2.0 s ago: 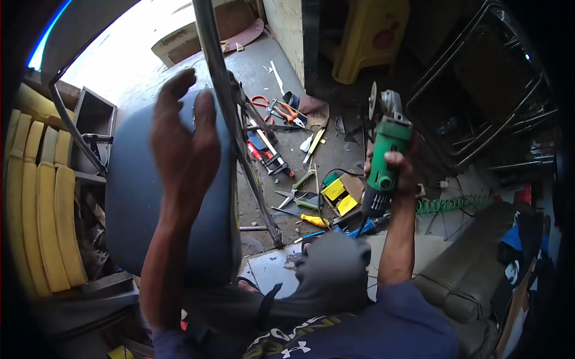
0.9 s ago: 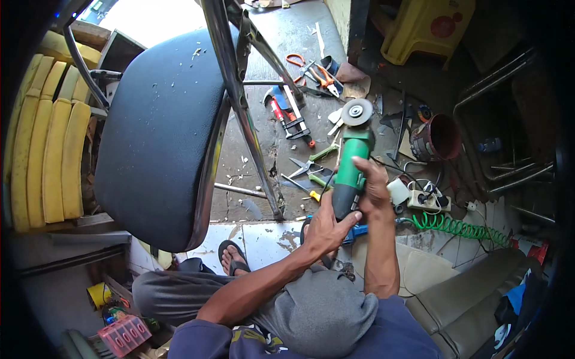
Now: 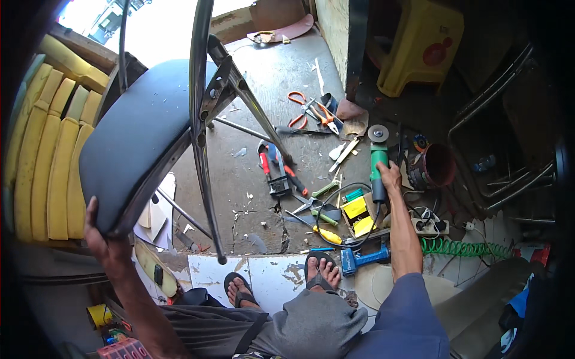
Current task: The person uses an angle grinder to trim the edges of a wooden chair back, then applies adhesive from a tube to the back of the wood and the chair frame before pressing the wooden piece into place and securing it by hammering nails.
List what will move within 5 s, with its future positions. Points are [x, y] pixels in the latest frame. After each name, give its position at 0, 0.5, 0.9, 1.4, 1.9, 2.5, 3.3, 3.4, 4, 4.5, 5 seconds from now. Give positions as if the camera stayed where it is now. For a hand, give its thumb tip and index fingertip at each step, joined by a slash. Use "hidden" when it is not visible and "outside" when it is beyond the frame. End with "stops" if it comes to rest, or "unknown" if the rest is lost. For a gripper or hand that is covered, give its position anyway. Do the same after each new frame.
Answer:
metal folding chair with black seat and plywood back: [171, 126] [158, 111] [148, 127] [138, 162] [172, 162] [200, 155] [214, 154] [214, 151] [215, 165] [217, 178] [211, 176]
left hand: [95, 209]/[97, 196] [72, 168]/[78, 162] [54, 163]/[64, 152] [55, 178]/[64, 166] [88, 155]/[92, 150] [127, 132]/[132, 131] [141, 124]/[138, 122] [144, 122]/[141, 120] [130, 152]/[131, 145] [134, 180]/[130, 163] [140, 181]/[128, 160]
right hand: [377, 163]/[383, 163] [377, 89]/[377, 74] outside/[315, 3] [254, 43]/[246, 52] [300, 142]/[283, 144] [322, 222]/[321, 216] [337, 262]/[340, 255] [346, 262]/[349, 255] [363, 258]/[367, 250] [338, 240]/[335, 217] [339, 234]/[335, 212]

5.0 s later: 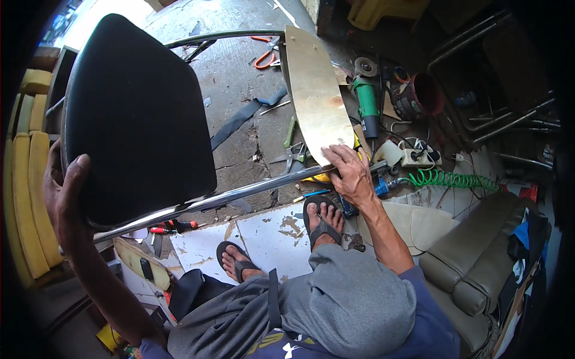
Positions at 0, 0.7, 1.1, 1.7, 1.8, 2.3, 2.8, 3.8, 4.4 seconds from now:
metal folding chair with black seat and plywood back: [175, 130] [163, 129] [172, 120] [169, 119] [170, 113] [172, 133] [154, 100] [134, 120] [143, 123]
left hand: [85, 156]/[71, 139] [88, 152]/[72, 136] [93, 151]/[82, 130] [52, 154]/[59, 137] [55, 146]/[62, 130] [66, 100]/[82, 73] [64, 99]/[61, 79] [71, 144]/[64, 129] [104, 166]/[94, 152]
right hand: [336, 174]/[328, 148] [354, 134]/[347, 119] [345, 126]/[343, 117] [356, 95]/[345, 103] [343, 91]/[332, 102] [382, 156]/[364, 155] [271, 214]/[262, 220] [262, 141]/[262, 126] [255, 143]/[256, 121]

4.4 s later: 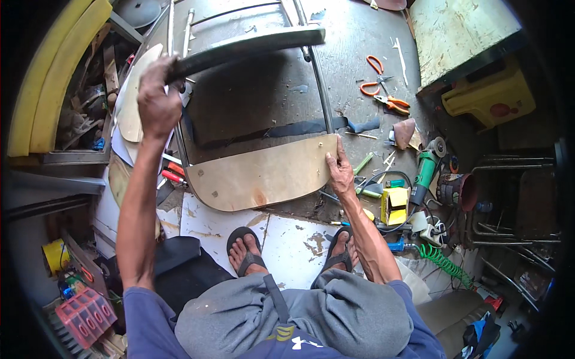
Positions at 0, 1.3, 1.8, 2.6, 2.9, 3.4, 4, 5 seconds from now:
metal folding chair with black seat and plywood back: [247, 67] [251, 111] [250, 109] [230, 109] [231, 105] [234, 103] [245, 101] [232, 104]
left hand: [172, 80]/[175, 56] [305, 178]/[301, 153] [309, 162]/[303, 155] [302, 163]/[297, 159] [301, 161]/[297, 153] [294, 151]/[287, 165] [292, 149]/[283, 162] [299, 157]/[295, 151]
right hand: [327, 155]/[338, 136] [325, 175]/[336, 150] [326, 169]/[338, 146] [313, 178]/[325, 153] [313, 177]/[326, 151] [328, 223]/[328, 217] [325, 220]/[324, 215] [330, 216]/[329, 213]

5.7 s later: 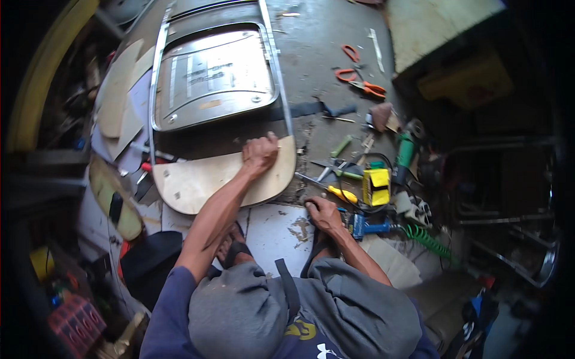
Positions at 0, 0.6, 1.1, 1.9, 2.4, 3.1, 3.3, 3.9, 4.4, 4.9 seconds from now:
small white glue bottle: [369, 118] [369, 118] [369, 118] hidden hidden [221, 151] [192, 159] [185, 158] [180, 159] [178, 157]
left hand: [274, 136]/[266, 151] [273, 134]/[267, 151] [275, 140]/[270, 140] [285, 135]/[280, 153] [271, 126]/[267, 129] [172, 175]/[169, 176] [167, 177]/[167, 181] [172, 179]/[160, 170] stops
right hand: [309, 204]/[308, 200] [459, 285]/[464, 271] [361, 347]/[351, 343] [381, 127]/[380, 115] [382, 119]/[382, 113] [223, 145]/[222, 144] [192, 156]/[194, 154] [182, 159]/[187, 157] [175, 160]/[183, 156] [174, 160]/[182, 156]

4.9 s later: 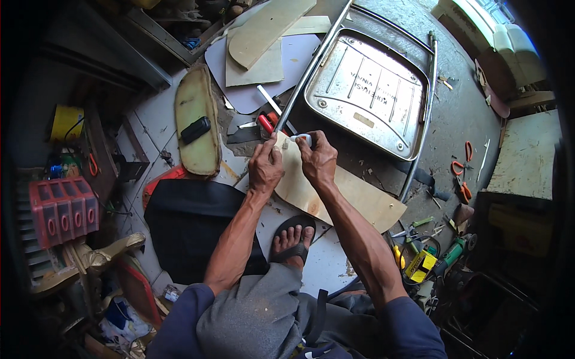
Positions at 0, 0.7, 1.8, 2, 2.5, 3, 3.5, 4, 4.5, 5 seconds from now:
small white glue bottle: [303, 138] [295, 156] [303, 149] [329, 156] [426, 183] [372, 172] [294, 162] [343, 169] [430, 199] [427, 201]
left hand: [276, 150]/[273, 136] [272, 148]/[272, 136] [273, 148]/[274, 137] [276, 150]/[273, 137] [280, 137]/[270, 126] [275, 130]/[267, 131] [273, 132]/[268, 131] [273, 129]/[271, 133] [279, 138]/[278, 144] [275, 138]/[272, 140]
right hand: [300, 138]/[307, 140] [293, 155]/[301, 157] [303, 149]/[306, 151] [335, 156]/[333, 155] [424, 186]/[426, 184] [369, 179]/[368, 170] [290, 164]/[296, 163] [342, 176]/[345, 168] [424, 199]/[424, 201] [429, 221]/[429, 219]

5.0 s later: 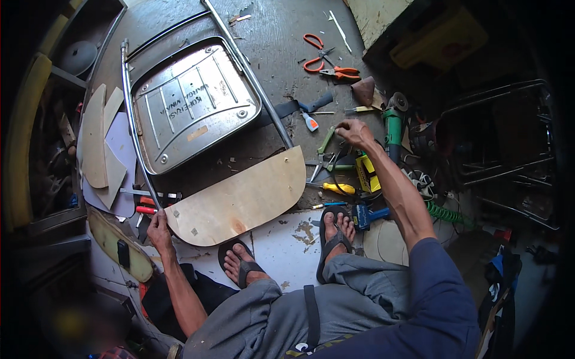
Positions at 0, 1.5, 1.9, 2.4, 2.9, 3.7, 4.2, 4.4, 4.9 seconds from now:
short gray strip: hidden [212, 241] [185, 224] [181, 210] [181, 210] [181, 212] [181, 209] [180, 209] [177, 212]
left hand: [160, 210]/[164, 210] [212, 243]/[215, 244] [188, 226]/[189, 235] [187, 225]/[190, 236] [186, 227]/[184, 234] [186, 225]/[183, 233] [184, 218]/[183, 224] [180, 219]/[180, 221] [179, 225]/[171, 229]
right hand: [338, 130]/[339, 128] [215, 230]/[216, 225] [184, 214]/[184, 209] [198, 226]/[182, 217] [201, 231]/[184, 218] [199, 228]/[183, 213] [211, 220]/[199, 206] [221, 217]/[209, 204] [306, 128]/[301, 120]

